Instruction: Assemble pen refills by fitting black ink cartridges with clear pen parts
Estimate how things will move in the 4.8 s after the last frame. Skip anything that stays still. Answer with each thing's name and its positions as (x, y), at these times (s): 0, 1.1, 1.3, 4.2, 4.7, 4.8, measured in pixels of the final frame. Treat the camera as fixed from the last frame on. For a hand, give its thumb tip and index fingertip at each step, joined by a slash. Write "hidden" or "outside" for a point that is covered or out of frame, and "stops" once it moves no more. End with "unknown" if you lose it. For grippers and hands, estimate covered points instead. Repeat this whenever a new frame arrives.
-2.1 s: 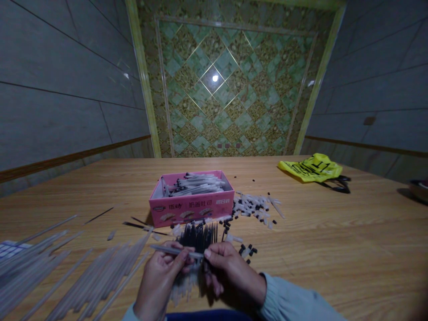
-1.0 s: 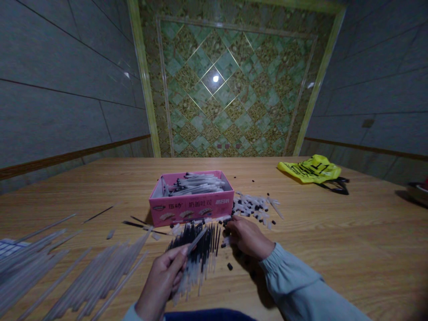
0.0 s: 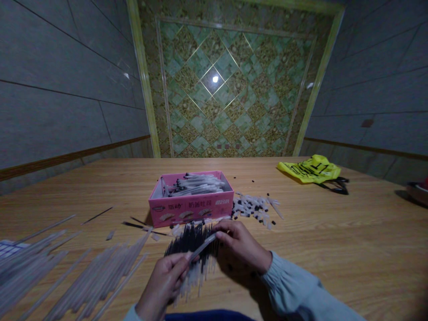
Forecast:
left hand: (193, 251)/(195, 263) (196, 257)/(199, 259) (176, 245)/(185, 241) (155, 246)/(153, 238) stops
right hand: (216, 234)/(211, 234) (215, 235)/(221, 251) (218, 225)/(225, 240) unknown

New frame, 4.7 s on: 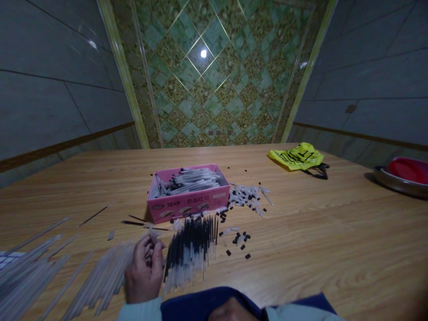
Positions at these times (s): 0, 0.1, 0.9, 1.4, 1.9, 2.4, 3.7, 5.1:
clear pen barrel: (153, 237) (153, 238) (180, 244) (178, 245) (179, 246) (179, 246) (183, 244) (178, 239)
black ink refill: hidden hidden hidden hidden hidden (214, 242) (232, 237) hidden
left hand: (159, 244)/(155, 237) (159, 244)/(155, 236) (175, 241)/(177, 237) (171, 242)/(172, 240) (171, 241)/(172, 239) (174, 240)/(173, 240) (174, 243)/(175, 240) (173, 244)/(175, 237)

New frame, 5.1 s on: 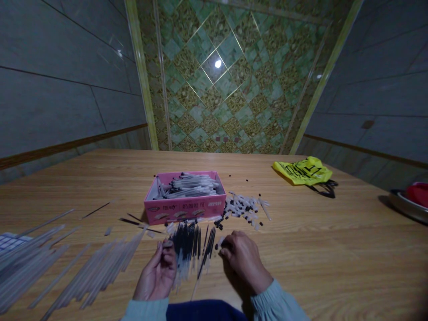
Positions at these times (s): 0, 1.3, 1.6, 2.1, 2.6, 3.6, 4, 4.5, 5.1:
clear pen barrel: (168, 243) (178, 251) (179, 252) (182, 253) stops
small clear pen tip: (222, 242) (204, 256) (204, 257) (204, 255) (207, 254) (203, 256) (203, 259) stops
left hand: (163, 248)/(165, 241) (184, 250)/(178, 247) (184, 250)/(179, 248) (190, 250)/(180, 250) (191, 251)/(182, 254) (189, 252)/(178, 252) stops
right hand: (226, 251)/(227, 250) (210, 262)/(206, 259) (210, 262)/(206, 260) (210, 258)/(208, 257) (210, 255)/(207, 260) (208, 257)/(207, 266) (207, 256)/(208, 271) (205, 258)/(209, 269) (204, 257)/(208, 274)

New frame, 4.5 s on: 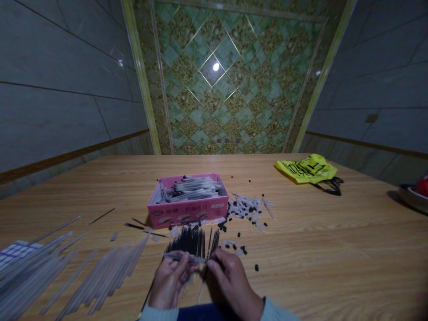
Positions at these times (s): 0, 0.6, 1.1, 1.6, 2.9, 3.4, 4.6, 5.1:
clear pen barrel: (186, 258) (186, 258) (180, 255) (192, 260) (205, 265) (202, 253) (202, 195) (195, 188)
clear pen barrel: hidden hidden hidden hidden hidden hidden (152, 254) (148, 246)
left hand: (193, 255)/(183, 255) (193, 255)/(183, 255) (185, 249)/(186, 240) (197, 257)/(199, 250) (204, 269)/(207, 264) (175, 248)/(171, 235) (149, 262)/(149, 264) (149, 253)/(149, 256)
right hand: (209, 261)/(214, 272) (208, 260)/(213, 277) (231, 248)/(230, 251) (238, 249)/(233, 246) (218, 250)/(216, 259) (223, 242)/(228, 257) (220, 194)/(220, 197) (210, 189)/(211, 186)

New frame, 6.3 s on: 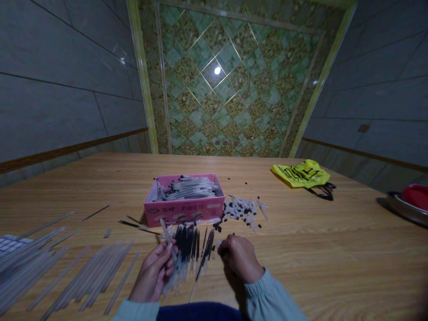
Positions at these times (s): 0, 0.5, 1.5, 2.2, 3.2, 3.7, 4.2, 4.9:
clear pen barrel: (169, 243) (166, 245) (169, 249) (170, 250) (171, 252) (160, 245) (162, 246) (172, 252)
black ink refill: hidden (201, 265) (207, 257) (202, 255) (200, 255) hidden hidden hidden
small clear pen tip: hidden hidden hidden hidden hidden hidden (213, 246) (200, 259)
left hand: (176, 247)/(175, 242) (179, 250)/(175, 246) (173, 251)/(172, 246) (176, 254)/(177, 247) (180, 254)/(177, 252) (153, 250)/(157, 242) (166, 249)/(167, 245) (187, 251)/(180, 254)
right hand: (230, 256)/(221, 254) (204, 258)/(201, 253) (209, 263)/(202, 260) (217, 261)/(219, 257) (215, 259)/(214, 258) (220, 246)/(216, 245) (216, 252)/(213, 251) (203, 263)/(201, 259)

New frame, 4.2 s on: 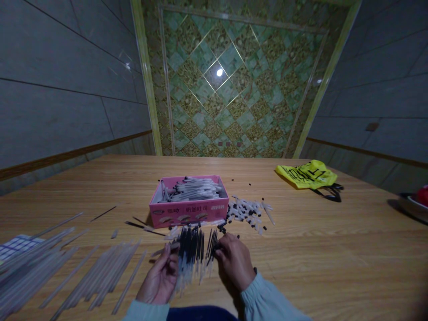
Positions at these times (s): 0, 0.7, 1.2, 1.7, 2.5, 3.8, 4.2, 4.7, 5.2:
clear pen barrel: (168, 247) (177, 253) (180, 254) (179, 255) (179, 254) (181, 254) (182, 251) (187, 247) (197, 250)
small clear pen tip: (218, 248) (205, 260) (204, 259) (204, 256) (203, 254) (203, 257) hidden hidden hidden
left hand: (171, 250)/(173, 246) (192, 252)/(186, 255) (194, 253)/(189, 258) (195, 254)/(191, 258) (194, 252)/(189, 254) (196, 252)/(190, 256) (194, 251)/(189, 251) (191, 249)/(194, 245) (195, 254)/(197, 248)
right hand: (221, 253)/(218, 252) (209, 265)/(206, 260) (210, 263)/(206, 263) (206, 254)/(207, 262) (205, 256)/(206, 265) (205, 258)/(206, 265) (223, 246)/(221, 248) (226, 243)/(221, 243) (223, 239)/(220, 237)

